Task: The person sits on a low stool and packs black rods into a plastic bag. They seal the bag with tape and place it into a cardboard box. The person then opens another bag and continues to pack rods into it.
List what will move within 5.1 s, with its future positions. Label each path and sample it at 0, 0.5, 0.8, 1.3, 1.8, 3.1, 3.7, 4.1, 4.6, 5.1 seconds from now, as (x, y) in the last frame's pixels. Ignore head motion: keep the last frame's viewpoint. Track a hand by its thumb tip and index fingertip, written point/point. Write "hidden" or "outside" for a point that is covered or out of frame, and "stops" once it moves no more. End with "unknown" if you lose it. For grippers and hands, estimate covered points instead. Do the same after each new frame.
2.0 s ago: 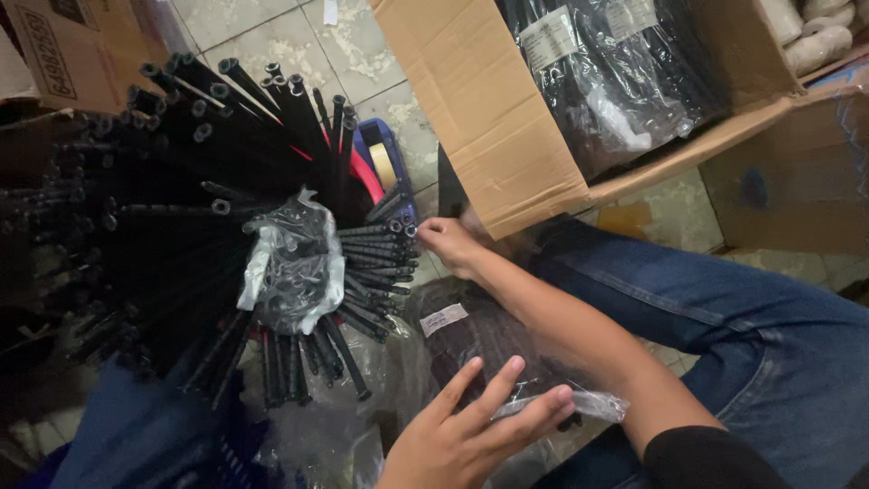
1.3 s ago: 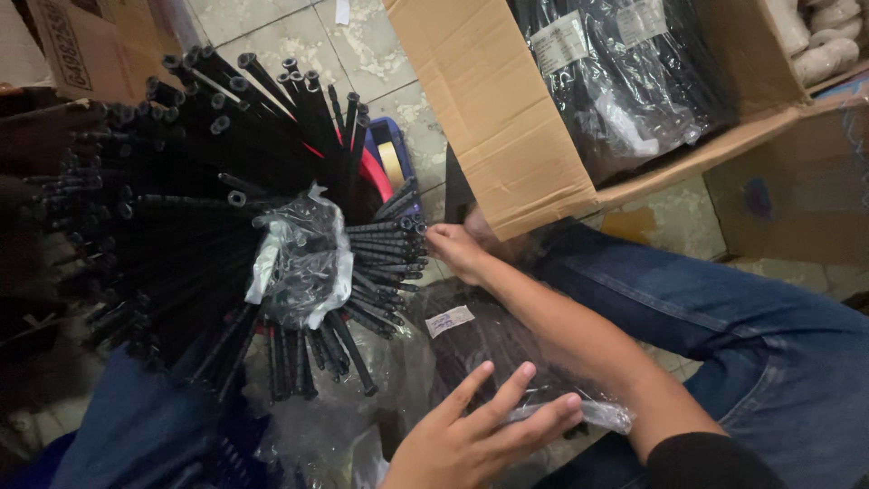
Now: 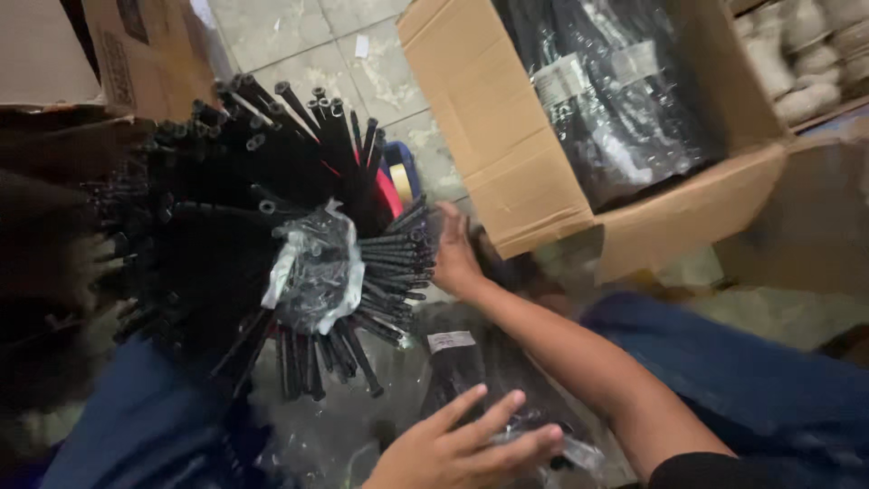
clear plastic bag of black rods: (492, 391) (492, 363) (488, 376) (515, 385) (510, 376) (523, 354) (520, 352) stops
blue tape dispenser: (402, 183) (420, 181) (454, 184) (443, 198) stops
left hand: (525, 460)/(557, 438) (535, 447)/(565, 421) (530, 483)/(557, 438) (475, 411)/(560, 398) (481, 414)/(540, 380) (468, 380)/(551, 357) (464, 381)/(551, 362) (470, 384)/(548, 358) (467, 375)/(544, 352) (448, 383)/(542, 361)
right hand: (424, 257)/(435, 207) (426, 228)/(454, 194) (433, 228)/(475, 212) (553, 306)/(547, 294) (587, 348)/(582, 360) (581, 342)/(577, 359) (570, 338)/(577, 365) (565, 340)/(568, 364) (594, 352)/(594, 325) (569, 399)/(571, 326)

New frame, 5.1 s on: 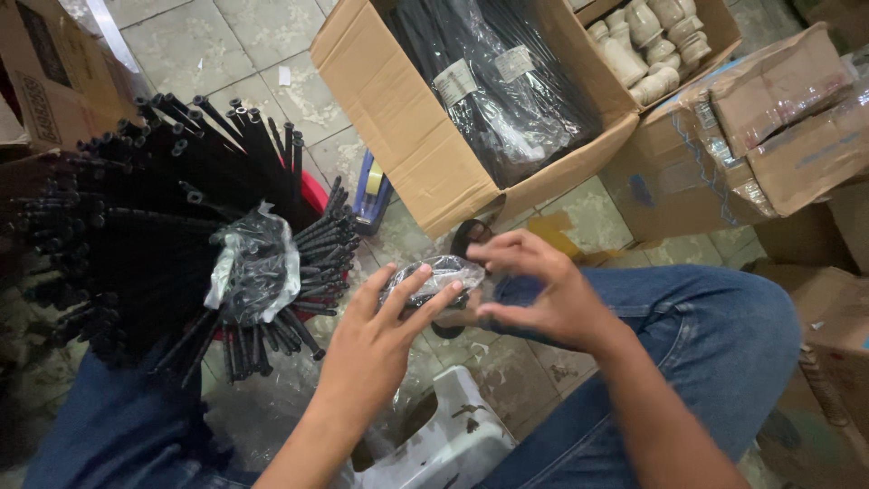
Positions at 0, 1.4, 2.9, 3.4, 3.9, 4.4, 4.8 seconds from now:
clear plastic bag of black rods: (434, 285) (363, 346) (389, 327) (386, 333) (384, 343) stops
left hand: (385, 331)/(454, 287) (456, 303)/(462, 285) (335, 408)/(360, 361) (308, 409)/(333, 397) (328, 419)/(331, 413) (325, 429)/(336, 425) (321, 423)/(331, 419)
right hand: (481, 315)/(469, 251) (447, 303)/(457, 285) (401, 234)/(390, 232) (414, 249)/(415, 217) (416, 212)/(430, 193) (424, 232)/(429, 228) (432, 229)/(431, 221)

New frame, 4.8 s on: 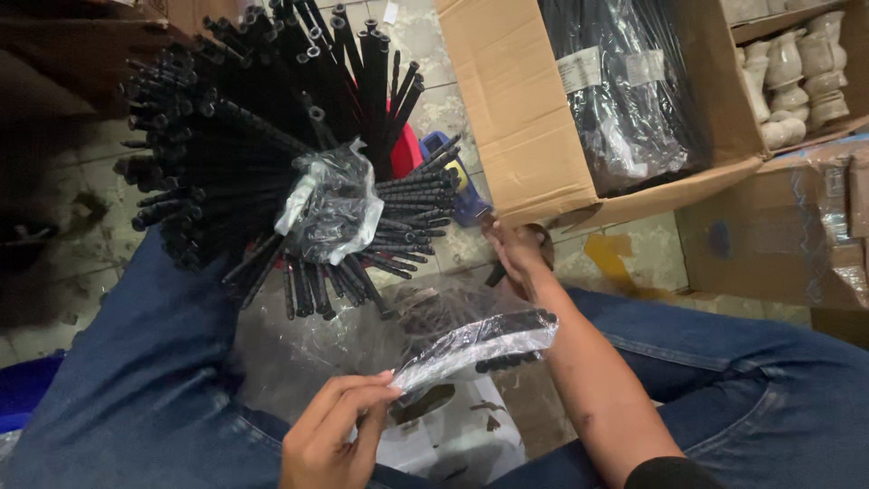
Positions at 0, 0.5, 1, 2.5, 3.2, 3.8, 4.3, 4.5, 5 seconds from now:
clear plastic bag of black rods: (468, 340) (468, 333) (456, 372) (476, 354) (464, 327) (489, 311) (500, 318) (506, 298) (497, 289)
left hand: (386, 396)/(398, 395) (388, 391)/(396, 392) (364, 411)/(363, 408) (408, 369)/(402, 389) (394, 353)/(400, 348) (430, 334)/(456, 324) (426, 336)/(426, 343) (420, 337)/(411, 325) (426, 338)/(403, 317)
right hand: (497, 219)/(496, 211) (465, 248)/(464, 246) (594, 277)/(607, 206) (458, 363)/(484, 277) (460, 330)/(444, 320) (508, 278)/(518, 245) (515, 367)/(516, 343) (450, 340)/(445, 329) (437, 317)/(438, 330)

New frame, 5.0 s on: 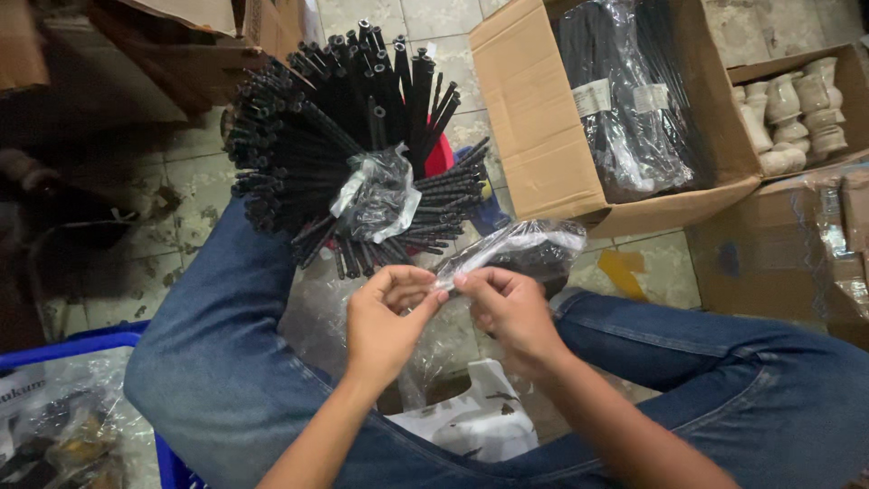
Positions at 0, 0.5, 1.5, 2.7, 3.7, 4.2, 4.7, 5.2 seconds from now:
clear plastic bag of black rods: (509, 255) (511, 258) (496, 273) (501, 292) (496, 300) stops
left hand: (448, 294)/(429, 277) (446, 304)/(435, 275) (419, 294)/(420, 282) (455, 328)/(464, 284) (455, 330)/(462, 290) (455, 334)/(462, 295) (460, 331)/(472, 283) (461, 329)/(456, 302)
right hand: (458, 277)/(458, 289) (448, 285)/(455, 299) (455, 332)/(481, 337) (509, 230)/(522, 216) (501, 236)/(509, 229) (515, 230)/(514, 232) (508, 234)/(503, 235) (526, 252)/(527, 250)

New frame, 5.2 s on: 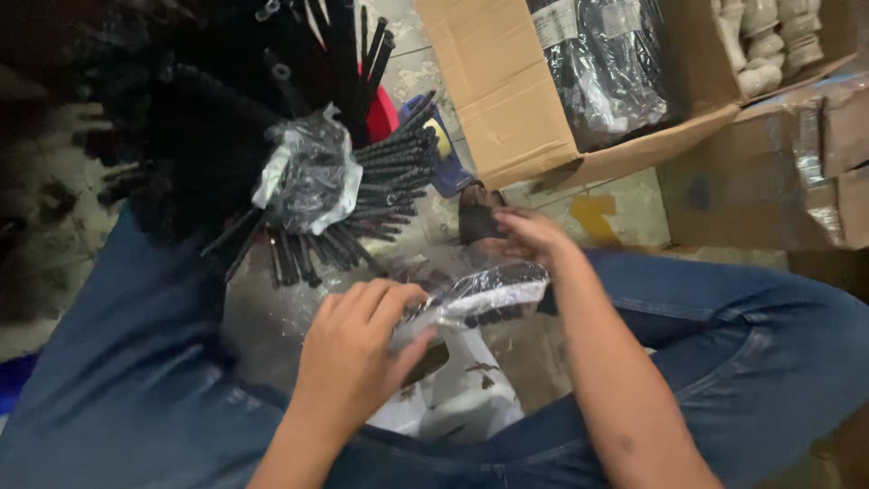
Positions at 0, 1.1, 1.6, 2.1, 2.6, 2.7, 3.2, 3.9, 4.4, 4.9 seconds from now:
clear plastic bag of black rods: (468, 295) (472, 276) (473, 273) (438, 282) (412, 276) (411, 276) (424, 270) (433, 268) (446, 272) (453, 271)
left hand: (430, 333)/(421, 304) (387, 324)/(420, 294) (436, 315)/(438, 303) (415, 300)/(411, 302) (398, 294)/(381, 301) (392, 298)/(378, 297) (397, 293)/(401, 286) (402, 297)/(400, 298) (407, 302)/(402, 303) (418, 316)/(417, 313)
right hand: (495, 216)/(496, 212) (530, 288)/(509, 281) (531, 281)/(509, 275) (457, 307)/(468, 309) (423, 285)/(432, 288) (428, 287)/(438, 290) (426, 273)/(447, 270) (441, 274)/(508, 228) (492, 258)/(482, 227) (477, 296)/(452, 225)

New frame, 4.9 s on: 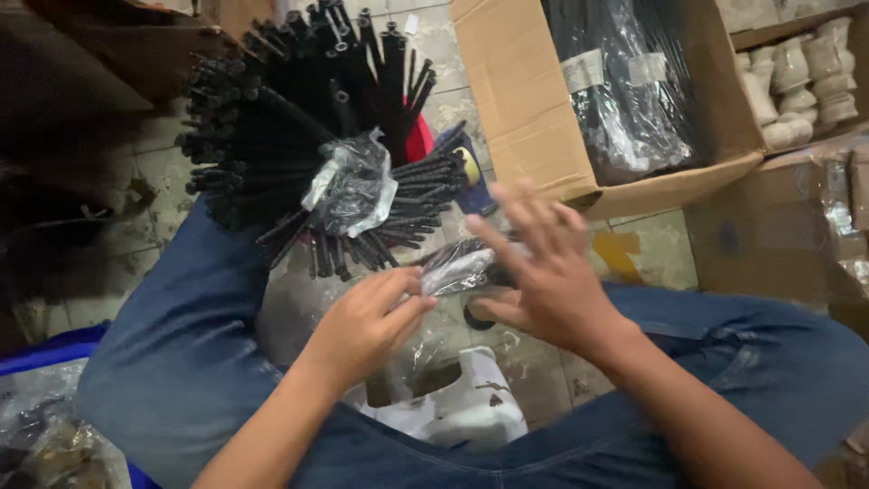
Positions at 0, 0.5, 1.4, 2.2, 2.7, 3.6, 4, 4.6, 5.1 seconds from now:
clear plastic bag of black rods: (462, 269) (461, 316) (664, 333) (548, 180) (496, 236) (448, 210) (439, 193) (476, 190) (675, 17)
left hand: (427, 306)/(427, 304) (414, 362)/(424, 317) (617, 371)/(624, 287) (554, 331)/(531, 240) (503, 289)/(474, 256) (434, 314)/(425, 252) (499, 325)/(466, 266) (534, 342)/(499, 247) (505, 300)/(486, 234)
right hand: (483, 297)/(462, 226) (510, 303)/(481, 289) (689, 264)/(753, 116) (609, 290)/(580, 231) (594, 253)/(545, 256) (539, 258)/(506, 255) (578, 234)/(535, 270) (553, 271)/(563, 218) (685, 79)/(737, 42)

